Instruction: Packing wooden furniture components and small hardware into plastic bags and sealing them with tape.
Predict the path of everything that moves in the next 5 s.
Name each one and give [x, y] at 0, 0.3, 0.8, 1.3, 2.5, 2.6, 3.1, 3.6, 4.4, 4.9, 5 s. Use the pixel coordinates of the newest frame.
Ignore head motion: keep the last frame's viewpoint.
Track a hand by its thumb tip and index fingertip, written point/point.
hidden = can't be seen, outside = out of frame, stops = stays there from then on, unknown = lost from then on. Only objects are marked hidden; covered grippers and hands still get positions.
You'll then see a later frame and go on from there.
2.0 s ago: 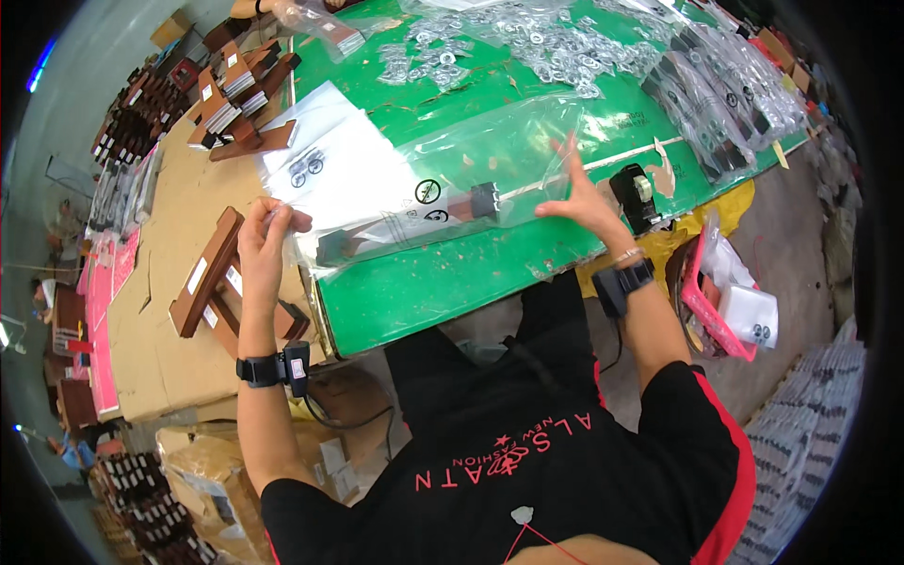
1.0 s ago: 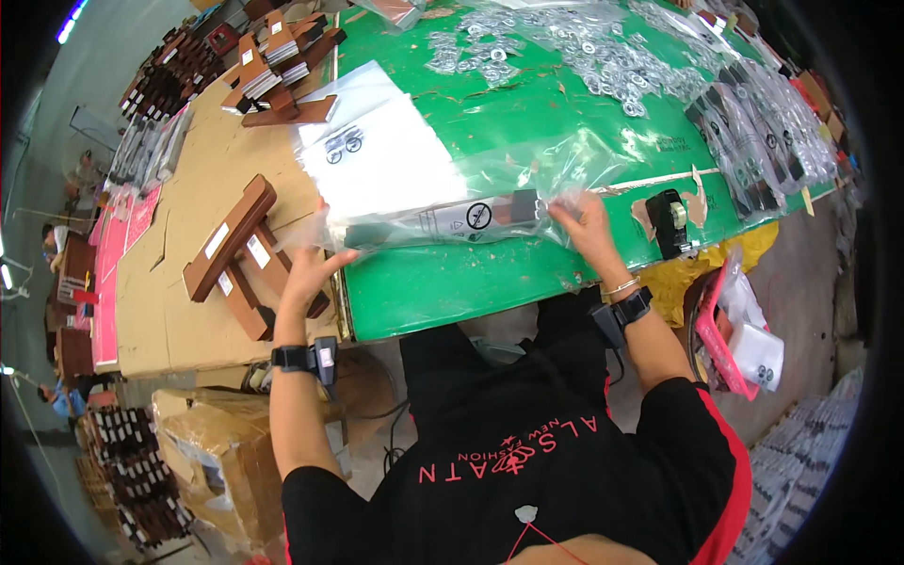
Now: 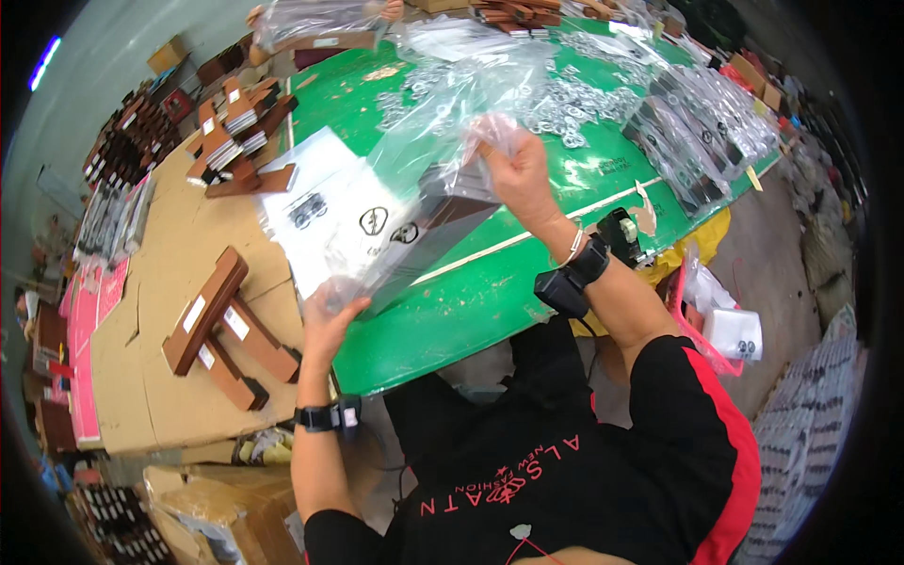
clear plastic bag with wooden legs: [412, 226] [415, 250] [408, 283] [438, 282] [434, 282] [429, 281] [416, 289] stops
small packet of metal washers: [573, 138] [573, 138] [572, 138] [570, 177] [439, 311] stops
left hand: [367, 306]/[355, 281] [333, 322]/[338, 283] [352, 353]/[362, 313] [462, 261]/[471, 223] [433, 279]/[442, 266] [451, 287]/[459, 274] [479, 311]/[498, 282] [484, 308]/[506, 281] [490, 252]/[481, 248] [467, 217]/[473, 226] [453, 208]/[465, 213]
right hand: [474, 142]/[465, 137] [481, 201]/[478, 196] [563, 149]/[568, 142] [560, 168]/[553, 177] [572, 222]/[539, 234] [581, 237]/[556, 231] [524, 217]/[536, 205] [532, 200]/[553, 191] [518, 227]/[509, 220] [496, 229]/[490, 222] [479, 236]/[473, 227]

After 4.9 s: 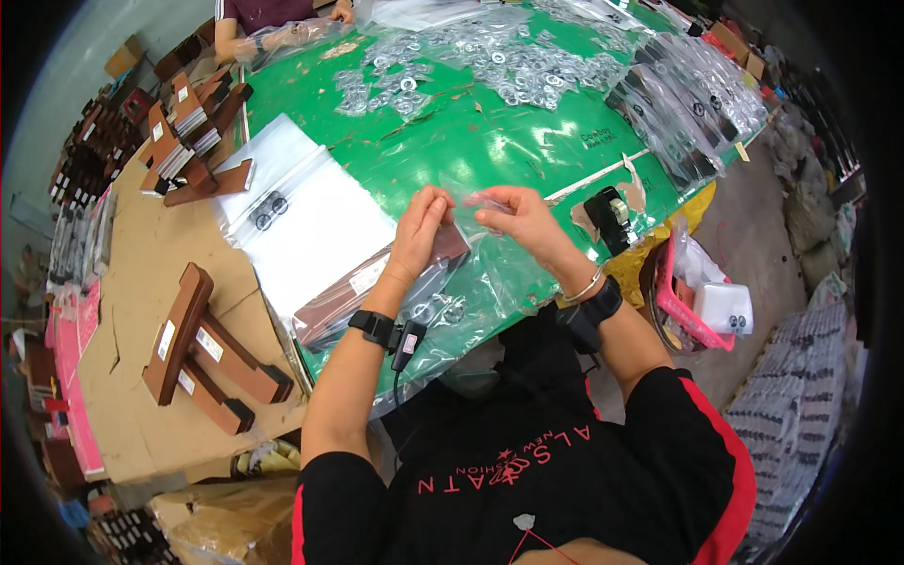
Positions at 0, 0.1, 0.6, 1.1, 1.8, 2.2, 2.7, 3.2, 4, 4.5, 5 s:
left hand: [443, 203]/[450, 212] [427, 195]/[440, 199] [380, 205]/[405, 191] [411, 242]/[422, 224] [427, 278]/[421, 219] [422, 280]/[425, 231] [431, 282]/[430, 252] [405, 327]/[358, 269] [292, 279]/[292, 272] [426, 268]/[420, 246] [419, 244]/[411, 250]
right hand: [476, 217]/[469, 207] [458, 226]/[450, 215] [417, 270]/[415, 258] [486, 353]/[493, 299] [512, 311]/[520, 286] [510, 283]/[492, 262] [458, 259]/[449, 249] [443, 250]/[427, 231] [443, 258]/[431, 239] [449, 256]/[436, 239] [437, 241]/[444, 237]

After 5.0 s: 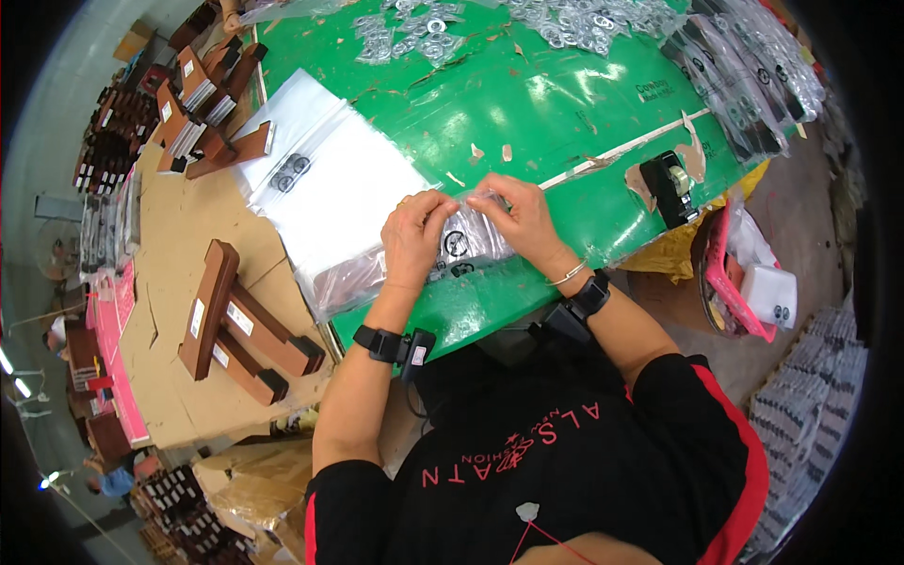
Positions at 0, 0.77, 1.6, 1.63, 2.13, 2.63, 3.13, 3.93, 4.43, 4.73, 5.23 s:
clear plastic bag with wooden legs: [417, 260] [414, 258] [452, 262] [452, 262] [453, 261] [587, 215] [609, 214] [513, 250] [511, 260] [511, 254] [505, 237]
left hand: [453, 204]/[445, 210] [452, 204]/[441, 205] [500, 227]/[497, 218] [500, 226]/[499, 216] [502, 239]/[510, 214] [625, 206]/[640, 180] [645, 206]/[663, 183] [563, 233]/[585, 215] [569, 246]/[589, 232] [570, 238]/[584, 223] [563, 223]/[571, 199]
right hand: [473, 202]/[481, 196] [465, 191]/[473, 191] [525, 201]/[521, 169] [524, 199]/[520, 168] [569, 189]/[574, 163] [645, 199]/[672, 178] [684, 231]/[688, 220] [626, 221]/[625, 221] [589, 211]/[598, 202] [595, 218]/[611, 190] [588, 204]/[595, 177]

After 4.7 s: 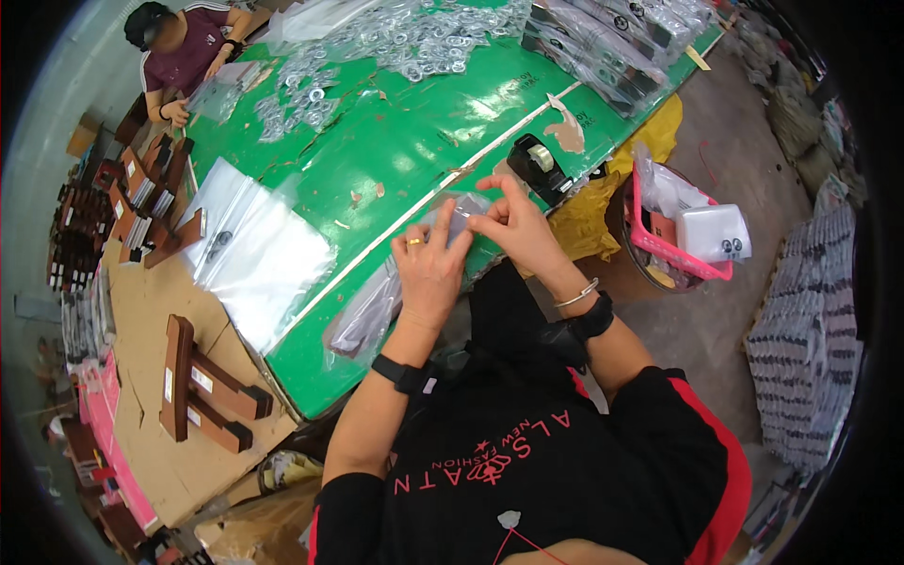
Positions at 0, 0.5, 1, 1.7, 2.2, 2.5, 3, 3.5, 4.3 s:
clear plastic bag with wooden legs: [403, 277] [395, 263] [391, 258] [383, 264] [386, 262] [398, 263] [402, 260] [441, 226] [519, 161]
left hand: [456, 247]/[465, 230] [445, 235]/[442, 212] [438, 224]/[420, 206] [372, 338]/[301, 303] [329, 302]/[332, 292] [330, 303]/[341, 302] [357, 328]/[333, 307] [415, 332]/[409, 297] [492, 238]/[480, 212]
right hand: [469, 222]/[482, 192] [462, 212]/[469, 186] [463, 219]/[471, 184] [447, 221]/[414, 182] [456, 222]/[424, 182] [460, 227]/[430, 187] [461, 200]/[442, 186] [491, 152]/[468, 124] [548, 173]/[562, 155]

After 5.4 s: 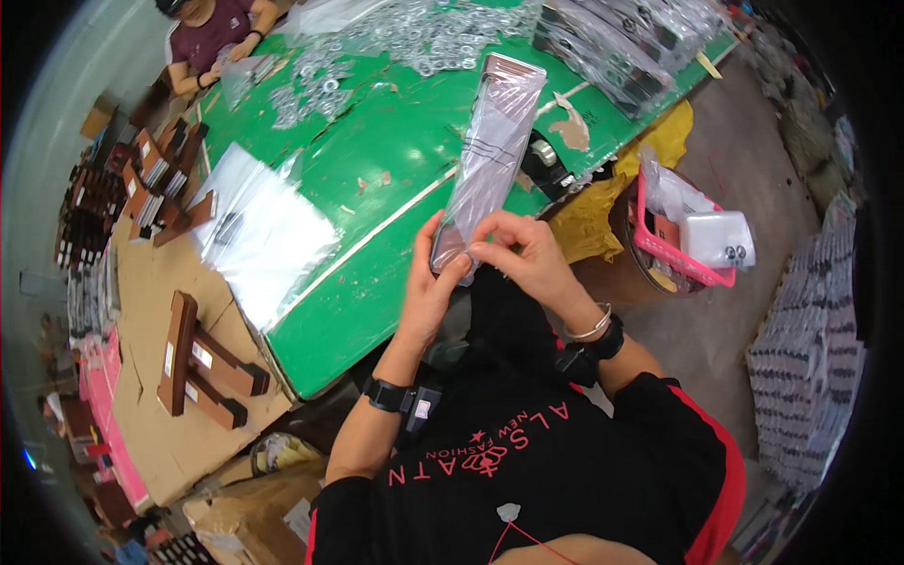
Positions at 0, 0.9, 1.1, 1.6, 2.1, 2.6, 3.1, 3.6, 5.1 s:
clear plastic bag with wooden legs: [492, 162] [421, 191] [406, 203] [379, 225] [361, 223] [459, 172] outside [603, 24] [603, 24]
left hand: [468, 256]/[444, 216] [418, 292]/[369, 249] [399, 303]/[357, 263] [373, 318]/[330, 287] [334, 339]/[375, 312] [387, 294]/[438, 310] [393, 288]/[415, 268] [348, 316]/[349, 292] [170, 531]/[166, 517]
right hand: [475, 249]/[480, 246] [402, 280]/[444, 253] [404, 285]/[431, 259] [367, 339]/[342, 305] [387, 292]/[371, 246] [501, 250]/[379, 210] [632, 41]/[655, 4] [632, 56]/[640, 32] [323, 361]/[293, 351]

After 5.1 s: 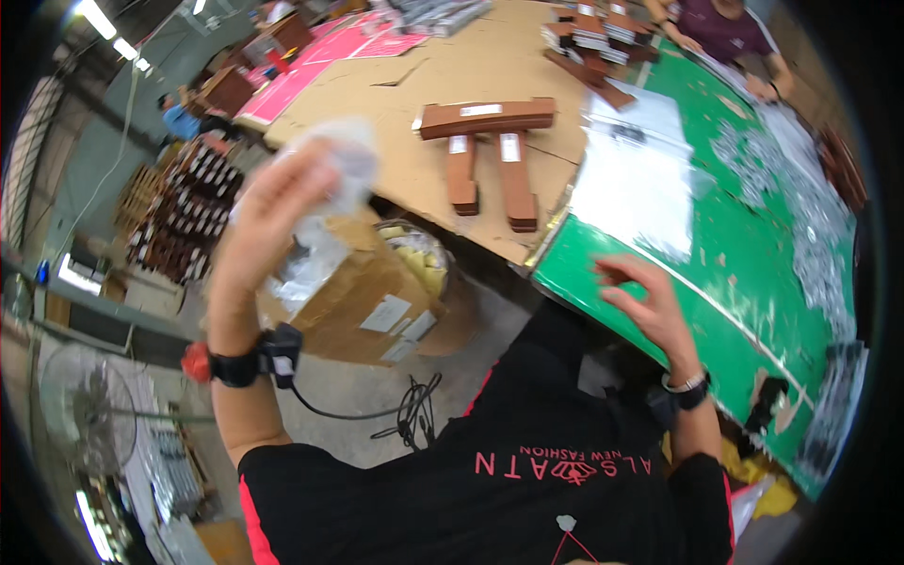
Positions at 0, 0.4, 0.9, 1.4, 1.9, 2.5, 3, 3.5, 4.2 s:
translucent foam wrapping sheet: [328, 169] [569, 269] [636, 270] [629, 289] [655, 268] [645, 275] [640, 282] [634, 290] [636, 303]
brown wooden leg with label: [486, 113] [486, 113] [486, 113] [486, 113] [483, 117] [749, 241] [755, 281] [685, 225] [717, 203]
brown wooden leg with label: [486, 126] [486, 126] [486, 126] [486, 126] [485, 130] [739, 242] [746, 282] [673, 236] [652, 265]
left hand: [321, 174]/[333, 162] [604, 334]/[614, 322] [617, 313]/[635, 266] [634, 326]/[646, 278] stops
right hand: [604, 294]/[597, 260] [618, 267]/[610, 269] [705, 242]/[710, 243] [577, 177]/[572, 171] [529, 115]/[527, 127] [765, 178]/[757, 187] [728, 316]/[769, 293] [677, 290]/[698, 229] [698, 288]/[724, 228]

